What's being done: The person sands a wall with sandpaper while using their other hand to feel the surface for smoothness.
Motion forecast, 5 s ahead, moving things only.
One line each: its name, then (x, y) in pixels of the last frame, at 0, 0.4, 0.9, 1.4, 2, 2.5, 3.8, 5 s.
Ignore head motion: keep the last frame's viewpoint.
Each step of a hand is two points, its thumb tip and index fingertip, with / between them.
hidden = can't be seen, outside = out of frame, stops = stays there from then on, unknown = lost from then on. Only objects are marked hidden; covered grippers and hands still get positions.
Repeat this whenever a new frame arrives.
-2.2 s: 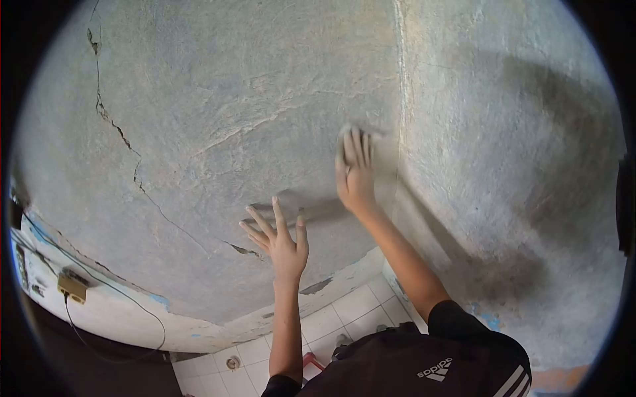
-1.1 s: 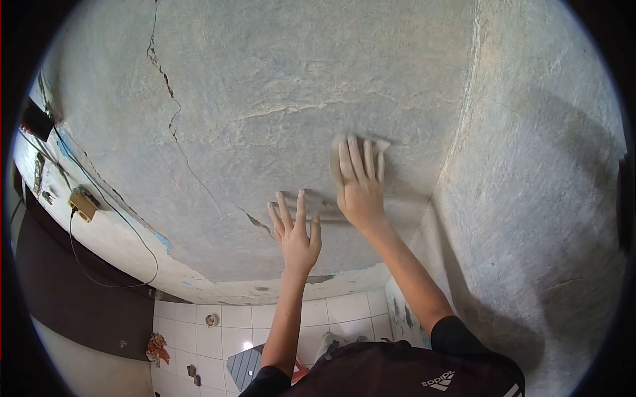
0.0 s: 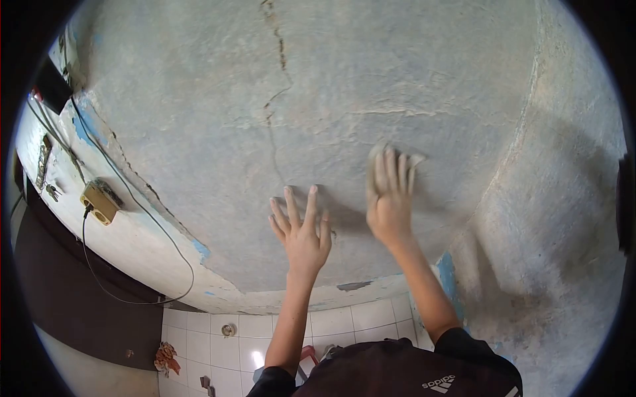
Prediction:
folded sandpaper sheet: (393, 167) (339, 166) (284, 198) (268, 217) (254, 176) (279, 186) (352, 257) (425, 215)
right hand: (371, 187)/(379, 155) (312, 190)/(323, 155) (272, 213)/(265, 185) (257, 225)/(252, 200) (242, 194)/(241, 162) (263, 206)/(259, 179) (338, 260)/(356, 250) (412, 226)/(421, 204)

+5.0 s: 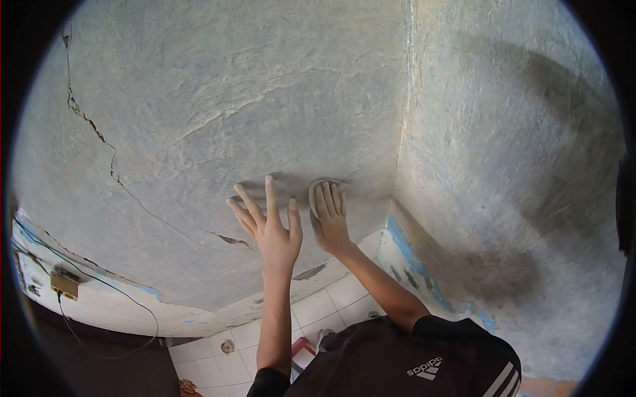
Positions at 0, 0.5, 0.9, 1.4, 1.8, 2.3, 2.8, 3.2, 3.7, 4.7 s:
folded sandpaper sheet: (327, 197) (360, 158) (366, 150) (360, 107) (314, 101) (245, 129) (195, 162) (158, 206) (159, 225) (226, 189)
left hand: (292, 204)/(271, 180) (338, 177)/(319, 151) (334, 178)/(313, 151) (286, 192)/(268, 170) (266, 212)/(253, 191) (204, 233)/(189, 214) (173, 263)/(160, 245) (168, 266)/(154, 248) (160, 270)/(145, 252) (200, 240)/(175, 222)
right hand: (316, 212)/(319, 186) (344, 178)/(349, 149) (353, 169)/(356, 143) (340, 130)/(345, 96) (292, 138)/(288, 98) (235, 164)/(222, 122) (193, 193)/(179, 157) (160, 232)/(142, 203) (160, 248)/(142, 224) (215, 212)/(206, 185)

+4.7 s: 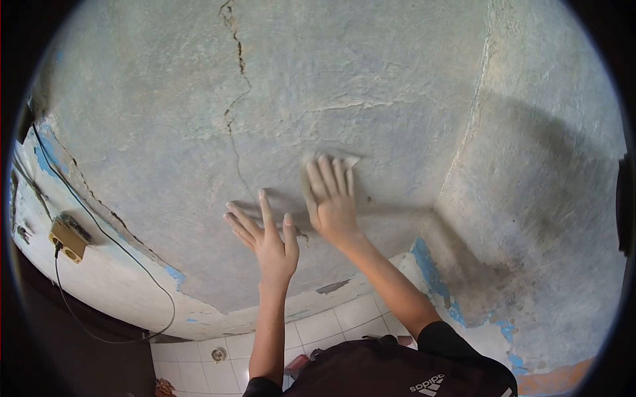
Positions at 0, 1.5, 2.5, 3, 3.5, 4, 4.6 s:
folded sandpaper sheet: (329, 174) (407, 134) (340, 137) (220, 216) (214, 240) (261, 231) (292, 168)
left hand: (287, 219)/(261, 195) (377, 192)/(356, 167) unknown
right hand: (308, 195)/(310, 164) (387, 159)/(395, 122) (308, 180)/(311, 134) (226, 238)/(202, 211) (213, 264)/(194, 239) (241, 247)/(247, 218) (257, 197)/(284, 160)

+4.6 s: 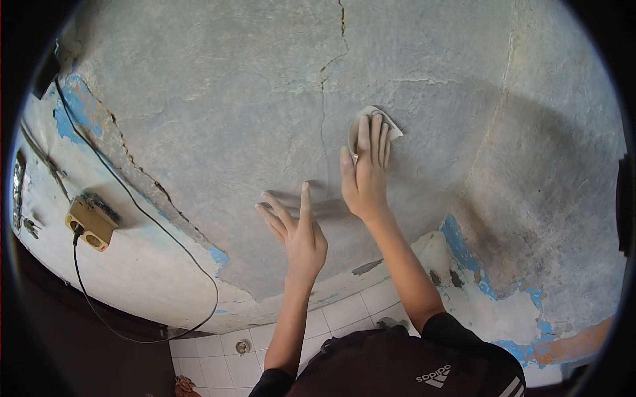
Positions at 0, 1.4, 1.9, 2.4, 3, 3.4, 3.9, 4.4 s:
folded sandpaper sheet: (374, 131) (453, 96) (456, 112) (457, 126) (449, 94) (419, 102) (320, 127) (250, 185)
left hand: (307, 218)/(307, 188) (403, 184)/(393, 155) (400, 189)/(392, 160) (409, 188)/(400, 162) (398, 188)/(382, 164) (369, 195)/(351, 172) (288, 221)/(264, 200) unknown
right hand: (338, 159)/(363, 124) (437, 115)/(442, 82) (439, 130)/(447, 100) (442, 140)/(450, 110) (434, 120)/(437, 85) (402, 140)/(403, 93) (300, 178)/(302, 119) (255, 209)/(232, 173)

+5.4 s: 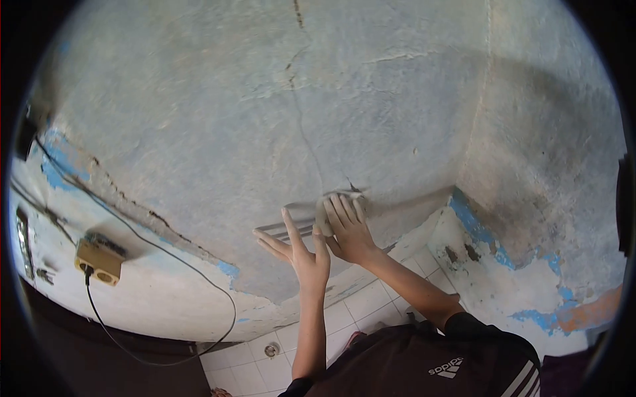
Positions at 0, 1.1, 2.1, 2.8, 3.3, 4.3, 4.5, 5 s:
folded sandpaper sheet: (340, 211) (425, 163) (444, 144) (470, 82) (456, 81) (417, 78) (368, 126) (288, 136)
left hand: (318, 230)/(288, 210) (399, 179)/(386, 147) (449, 133)/(436, 105) (444, 129)/(430, 109) (438, 135)/(423, 118) unknown
right hand: (323, 231)/(328, 198) (412, 169)/(424, 160) (431, 157)/(440, 135) (454, 91)/(466, 70) (440, 94)/(447, 66) (397, 102)/(402, 64) (351, 162)/(345, 121) (281, 170)/(256, 130)

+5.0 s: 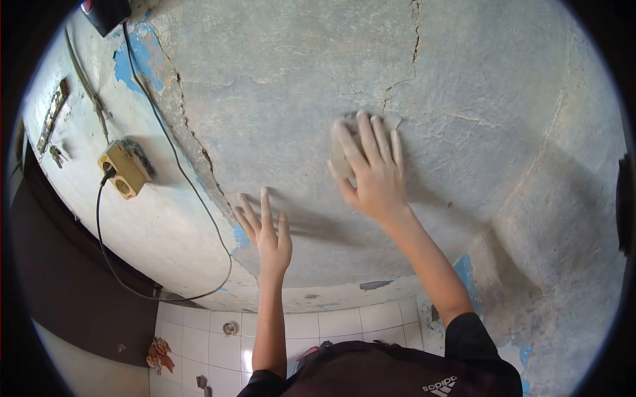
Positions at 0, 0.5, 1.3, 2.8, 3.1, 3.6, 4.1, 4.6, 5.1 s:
folded sandpaper sheet: (362, 145) (349, 193) (411, 145) (497, 163) (484, 193) (474, 182) (435, 154) (418, 152) (416, 177)
left hand: (283, 214)/(265, 192) (280, 217)/(264, 193) (290, 219)/(266, 195) (461, 216)/(442, 194) (451, 224)/(431, 207) (453, 224)/(434, 206) (432, 179)/(427, 147) (437, 165)/(423, 136) (423, 191)/(422, 159)
right hand: (341, 170)/(340, 128) (327, 218)/(333, 180) (372, 168)/(408, 138) (481, 180)/(494, 158) (471, 205)/(481, 183) (478, 216)/(461, 174) (459, 208)/(449, 148) (475, 185)/(468, 155) (473, 181)/(466, 166)

